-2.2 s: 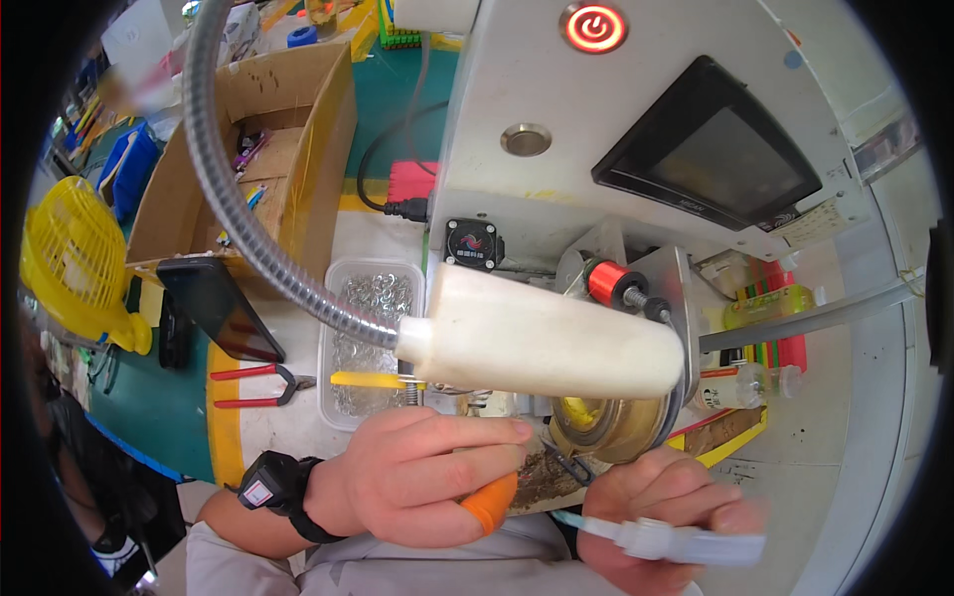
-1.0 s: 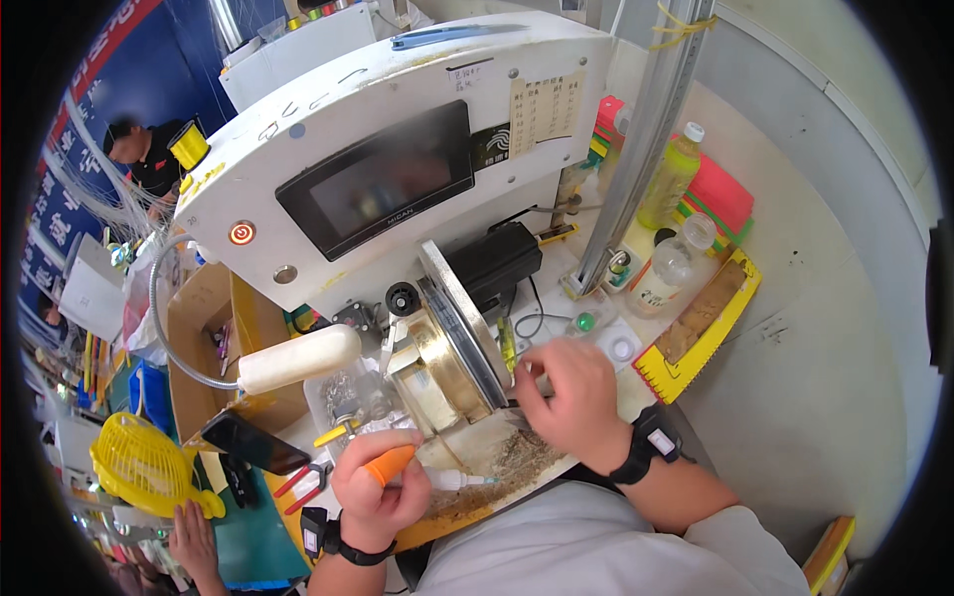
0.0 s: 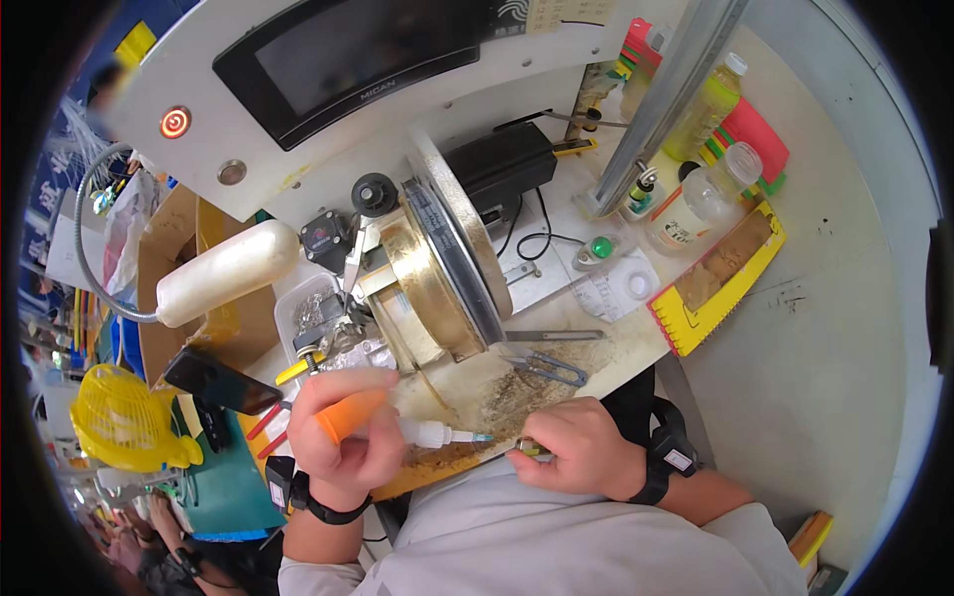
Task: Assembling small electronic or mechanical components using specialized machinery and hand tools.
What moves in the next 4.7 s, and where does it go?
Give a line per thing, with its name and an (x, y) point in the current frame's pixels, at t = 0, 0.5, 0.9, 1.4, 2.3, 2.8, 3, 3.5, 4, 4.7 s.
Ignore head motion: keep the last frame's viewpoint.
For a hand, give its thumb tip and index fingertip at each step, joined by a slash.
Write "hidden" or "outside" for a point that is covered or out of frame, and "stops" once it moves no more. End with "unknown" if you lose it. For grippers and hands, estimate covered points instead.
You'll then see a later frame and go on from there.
small white glue bottle with needle tip: (426, 434) (426, 434) (426, 434) (426, 434) (426, 434) (474, 425) (496, 421) (563, 404) (530, 434) (467, 446)
yellow-green lighter: (532, 447) (524, 442) (569, 339) (522, 282) hidden hidden hidden hidden hidden hidden
left hand: (380, 406)/(374, 395) (379, 402)/(372, 393) (384, 402)/(373, 397) (382, 399)/(376, 395) (386, 398)/(381, 393) (403, 398)/(393, 393) (414, 401)/(392, 400) (426, 421)/(406, 418) (434, 423)/(403, 420) (446, 437)/(422, 406)
right hand: (509, 454)/(539, 444) (504, 449)/(529, 439) (545, 351)/(560, 327) (511, 280)/(517, 269) (550, 269)/(557, 262) (431, 444)/(422, 408) (437, 438)/(443, 411) (513, 443)/(512, 405) (587, 511)/(561, 383) (516, 523)/(528, 404)

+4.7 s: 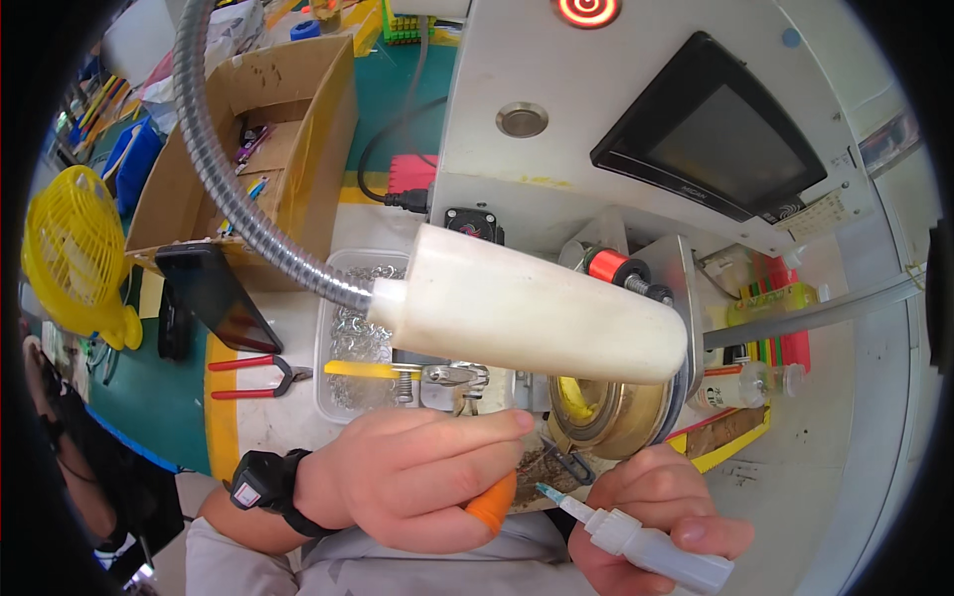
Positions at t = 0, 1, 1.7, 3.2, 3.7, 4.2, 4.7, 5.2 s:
small white glue bottle with needle tip: (653, 550) (652, 552) (829, 423) (799, 375) stops
black tweezers: hidden hidden hidden (591, 434) (591, 477) (638, 501) (619, 479) (621, 489)
left hand: (494, 501)/(509, 475) (500, 507)/(494, 490) (460, 498)/(466, 476) (465, 458)/(462, 472) (477, 477)/(472, 474) (478, 482)/(467, 486) (480, 489)/(472, 485) (482, 490)/(470, 483)
right hand: outside/(699, 525) outside/(696, 525) (848, 446)/(845, 409) (604, 445)/(612, 435) (591, 489)/(601, 480) (571, 519)/(583, 486) (536, 493)/(576, 452) (530, 502)/(570, 461)

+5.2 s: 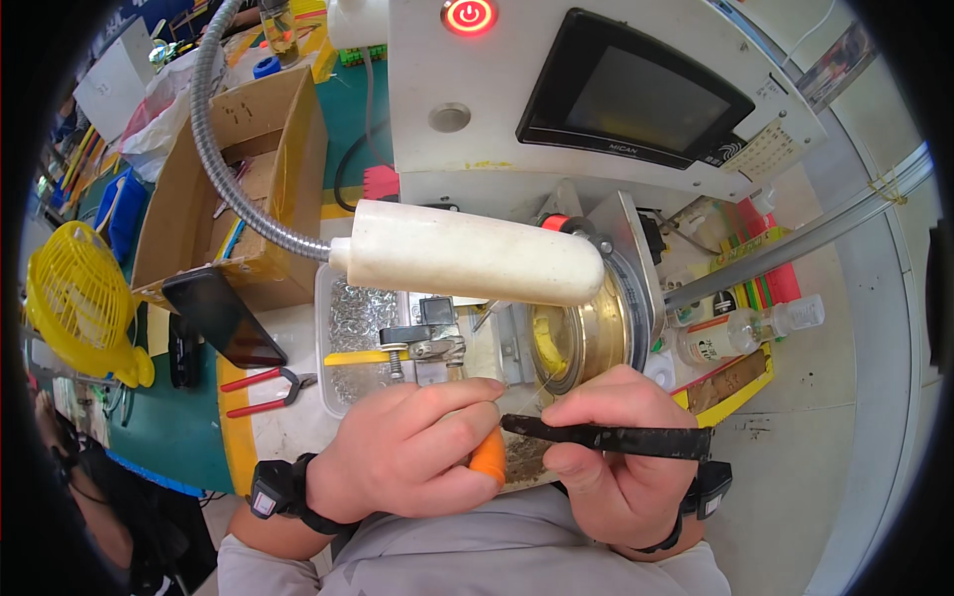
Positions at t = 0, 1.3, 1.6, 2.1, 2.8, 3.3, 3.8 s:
black tweezers: (611, 438) (596, 391) stops
left hand: (487, 463)/(471, 455) (496, 325)/(501, 314) (493, 336)/(494, 326) (568, 470)/(567, 432) (536, 442)/(525, 428) (539, 445)/(526, 425) (536, 443)/(523, 434)
right hand: (521, 457)/(554, 413) (574, 322)/(562, 297) (569, 327)/(561, 314) (604, 440)/(610, 445) (561, 429)/(559, 417) (557, 426)/(554, 416) (547, 432)/(548, 428)

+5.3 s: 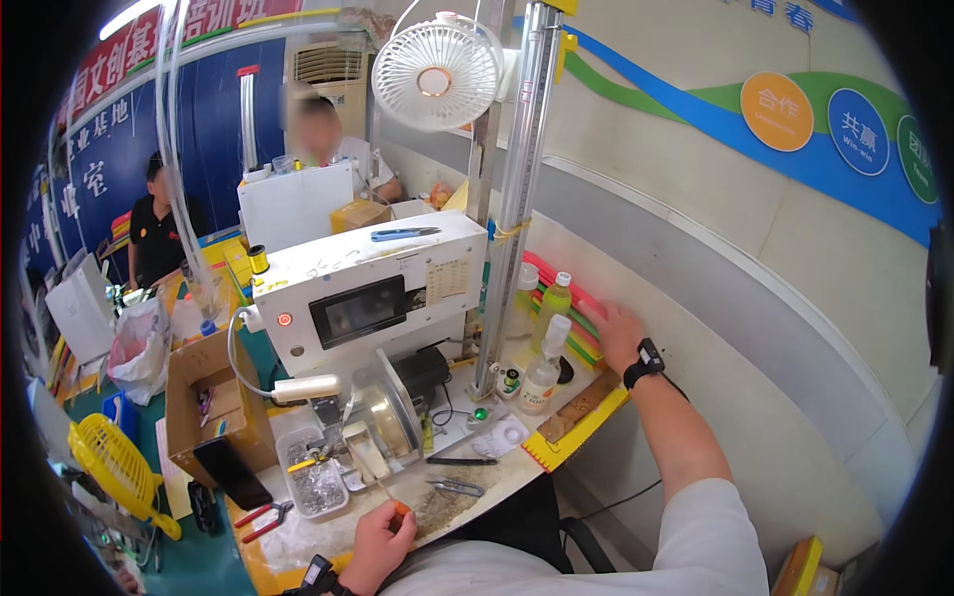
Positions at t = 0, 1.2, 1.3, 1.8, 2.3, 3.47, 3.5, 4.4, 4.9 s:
stack of red and green foam boards: (581, 302) (577, 296) (577, 296) (597, 242) (666, 239) hidden hidden hidden hidden
left hand: (413, 515)/(408, 522) (415, 516)/(411, 521) (416, 516)/(411, 520) (415, 516)/(411, 518) (428, 502)/(419, 505) (419, 509)/(414, 510) (412, 508)/(408, 512) (422, 508)/(418, 516) (440, 519)/(434, 525)
right hand: (595, 329)/(590, 309) (595, 333)/(585, 311) (597, 331)/(585, 307) (626, 301)/(647, 261) (664, 402)/(725, 351) (432, 558)/(425, 532) (445, 528)/(440, 515) (502, 407)/(496, 402) (497, 376)/(488, 380)

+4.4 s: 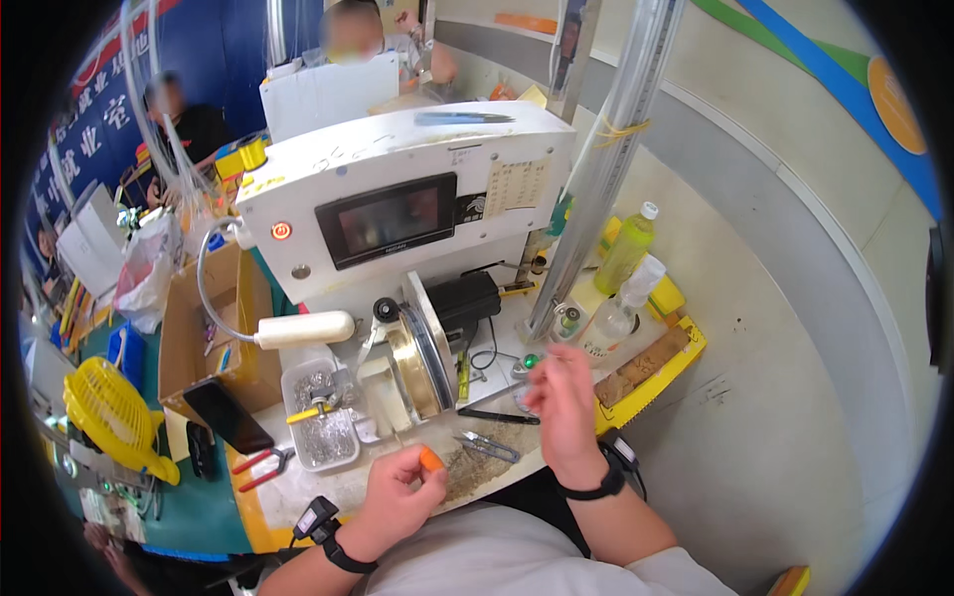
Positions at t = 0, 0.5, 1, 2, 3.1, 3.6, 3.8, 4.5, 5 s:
left hand: (445, 474)/(439, 483) (465, 489)/(457, 496) (380, 456)/(373, 460) (207, 452)/(222, 468) (443, 546)/(434, 551) (450, 542)/(443, 544) (452, 545)/(442, 543) (440, 555)/(431, 552) (474, 545)/(473, 542)
right hand: (562, 361)/(555, 351) (559, 316)/(546, 319) (619, 302)/(618, 310) outside (454, 547)/(451, 537) (462, 538)/(462, 533) (465, 540)/(462, 538) (459, 543)/(455, 548) (496, 543)/(494, 541)

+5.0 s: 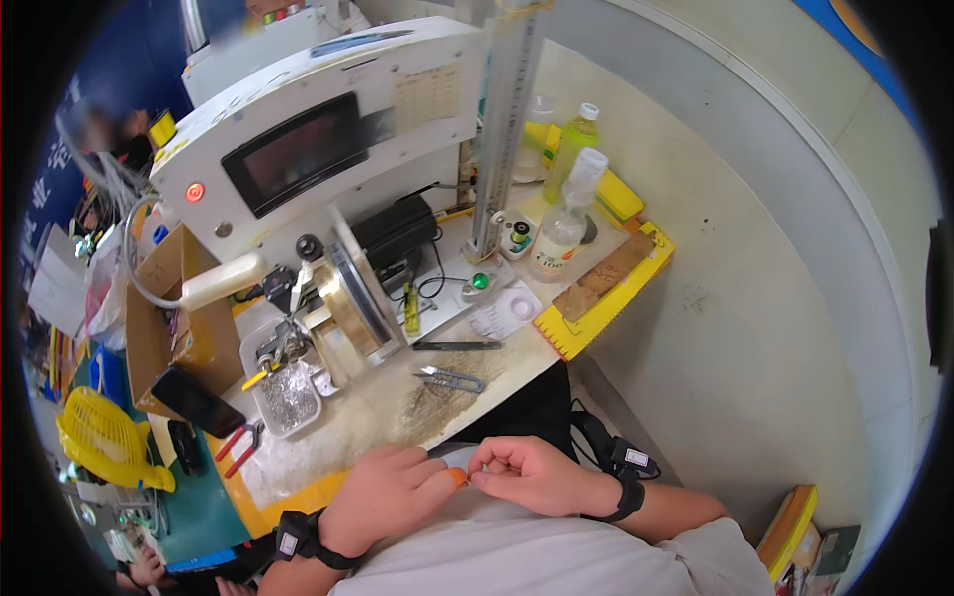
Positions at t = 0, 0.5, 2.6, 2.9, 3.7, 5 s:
left hand: (452, 488)/(448, 486) (566, 387)/(570, 351) (608, 319)/(616, 292) (606, 321)/(614, 296) stops
right hand: (473, 484)/(473, 482) (622, 341)/(618, 342) (618, 310)/(609, 312) (615, 313)/(606, 314) (628, 315)/(627, 314) (640, 322)/(640, 322)

